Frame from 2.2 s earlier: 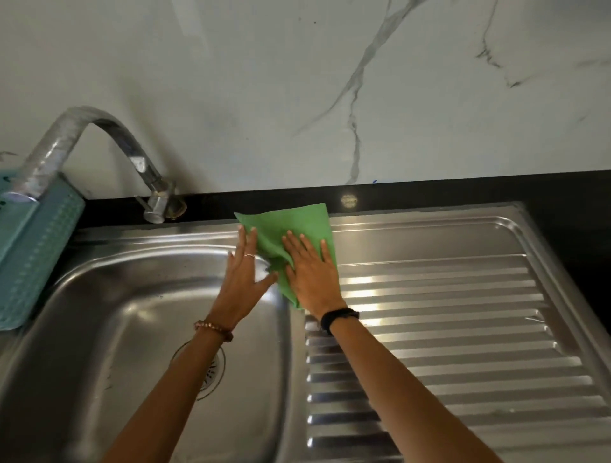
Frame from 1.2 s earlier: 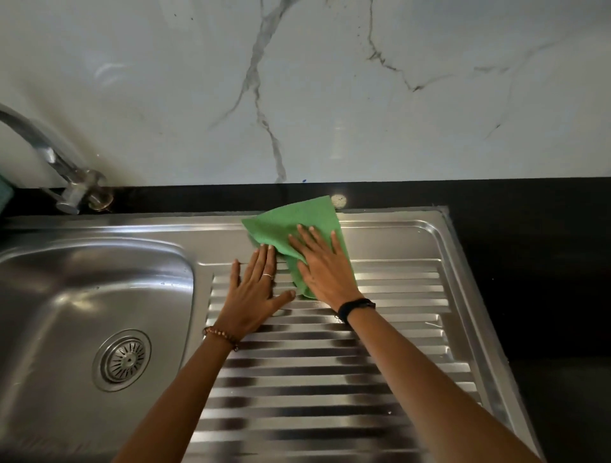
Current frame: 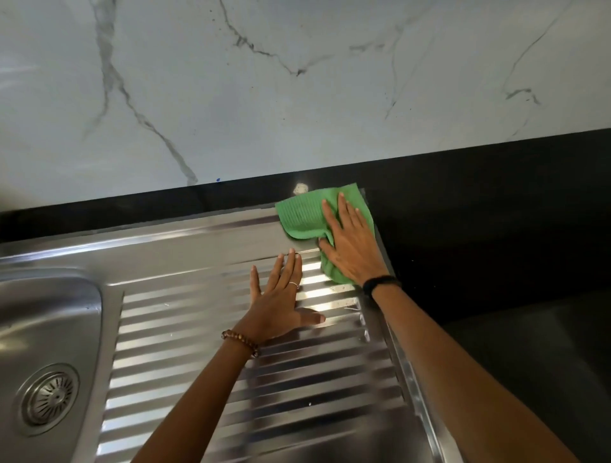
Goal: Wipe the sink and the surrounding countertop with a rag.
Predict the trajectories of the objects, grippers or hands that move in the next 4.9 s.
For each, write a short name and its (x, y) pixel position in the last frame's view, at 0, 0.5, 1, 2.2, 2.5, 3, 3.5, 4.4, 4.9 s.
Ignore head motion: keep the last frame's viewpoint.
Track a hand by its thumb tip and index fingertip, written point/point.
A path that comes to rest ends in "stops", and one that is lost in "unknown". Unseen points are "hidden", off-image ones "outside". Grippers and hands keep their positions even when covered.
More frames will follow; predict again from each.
green cleaning rag: (327, 225) (326, 224) (345, 295) (112, 339) (259, 301) (346, 289) (126, 336) (346, 314) (326, 324)
left hand: (326, 315)/(296, 253) (326, 315)/(295, 252) (316, 310)/(291, 253) (141, 398)/(85, 363) (272, 401)/(234, 333) (247, 421)/(202, 346) (152, 437)/(84, 401) (287, 431)/(262, 371) (168, 433)/(110, 388)
right hand: (320, 237)/(330, 200) (322, 233)/(334, 201) (341, 307)/(356, 269) (119, 352)/(115, 314) (270, 310)/(261, 279) (343, 305)/(361, 275) (118, 352)/(133, 313) (355, 339)/(360, 306) (321, 346)/(337, 306)

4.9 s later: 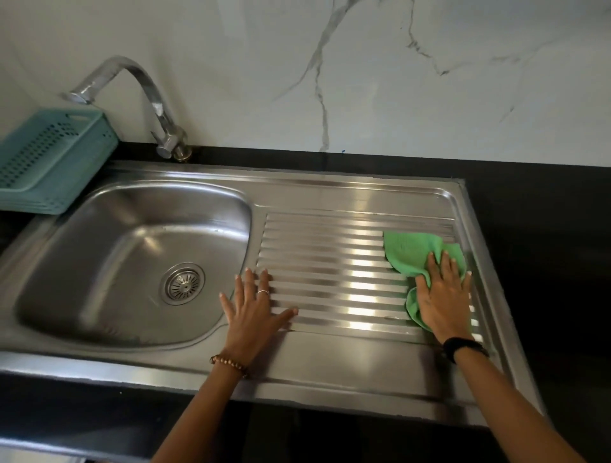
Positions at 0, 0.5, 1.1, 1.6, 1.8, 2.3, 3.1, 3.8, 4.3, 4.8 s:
green cleaning rag: (424, 265) (262, 256) (431, 275) (367, 286) (280, 272) (310, 294) (389, 304) (298, 323) (481, 348) (461, 328)
left hand: (295, 305)/(261, 265) (276, 304)/(241, 267) (409, 357)/(386, 302) (299, 345)/(255, 302) (284, 346)/(238, 308) (323, 350)/(285, 303) (331, 375)/(274, 310) (316, 389)/(260, 323) (440, 422)/(416, 352) (355, 408)/(319, 331)
right hand: (421, 276)/(433, 258) (253, 265)/(261, 240) (432, 288)/(435, 262) (362, 295)/(369, 269) (275, 282)/(284, 255) (311, 305)/(310, 276) (383, 317)/(390, 288) (301, 334)/(289, 301) (485, 368)/(490, 331) (461, 339)/(475, 307)

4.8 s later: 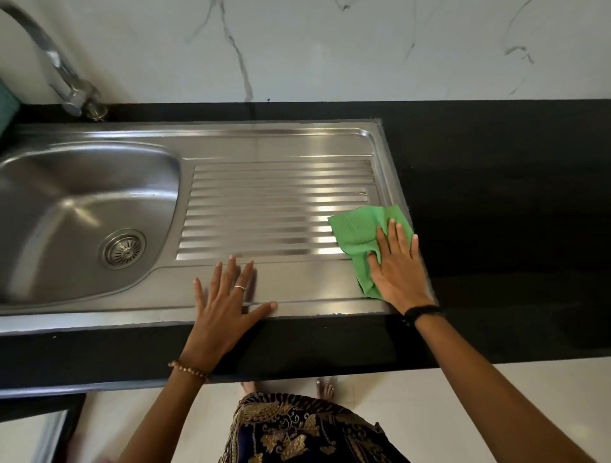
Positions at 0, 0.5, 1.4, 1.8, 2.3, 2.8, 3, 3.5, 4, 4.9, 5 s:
green cleaning rag: (372, 242) (198, 241) (376, 254) (340, 290) (142, 297) (163, 248) (126, 275) (50, 301) (69, 307) outside outside
left hand: (273, 309)/(244, 257) (171, 304)/(142, 263) (223, 324)/(238, 278) (146, 355)/(172, 303) (82, 319)/(89, 283) outside/(31, 280) (32, 317)/(32, 281) outside outside outside outside
right hand: (372, 251)/(383, 223) (203, 262)/(209, 231) (383, 273)/(392, 248) (347, 304)/(358, 296) (145, 309)/(158, 285) (153, 269)/(166, 239) (128, 297)/(131, 266) (51, 321)/(46, 294) (73, 313)/(67, 301) outside outside

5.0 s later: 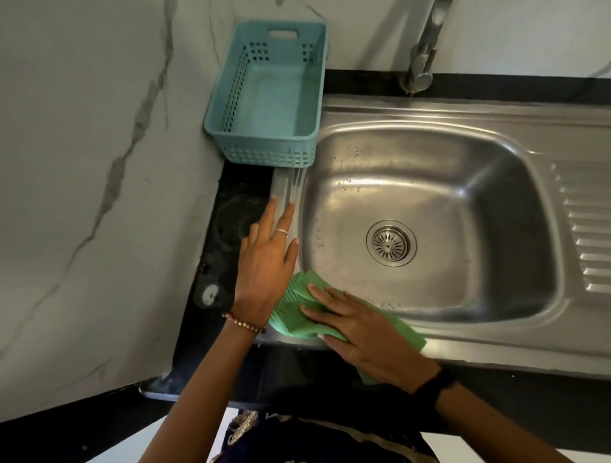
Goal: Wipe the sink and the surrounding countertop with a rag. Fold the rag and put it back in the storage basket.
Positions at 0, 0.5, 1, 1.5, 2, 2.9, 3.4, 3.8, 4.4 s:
green cleaning rag: (327, 315) (295, 212) (333, 175) (364, 122) (503, 162) (334, 305) (387, 244) (453, 225) (417, 214)
left hand: (296, 238)/(290, 199) (279, 160)/(283, 146) (291, 153)/(277, 146) (340, 248)/(316, 198) (370, 309)/(349, 258) (304, 239)/(295, 204) (292, 214)/(312, 213) (429, 200)/(446, 198) (415, 192)/(424, 173)
right hand: (318, 331)/(298, 303) (288, 214)/(277, 185) (312, 173)/(298, 146) (394, 146)/(372, 111) (521, 188)/(516, 159) (357, 315)/(333, 275) (423, 206)/(380, 210) (544, 161)/(458, 170) (480, 189)/(451, 199)

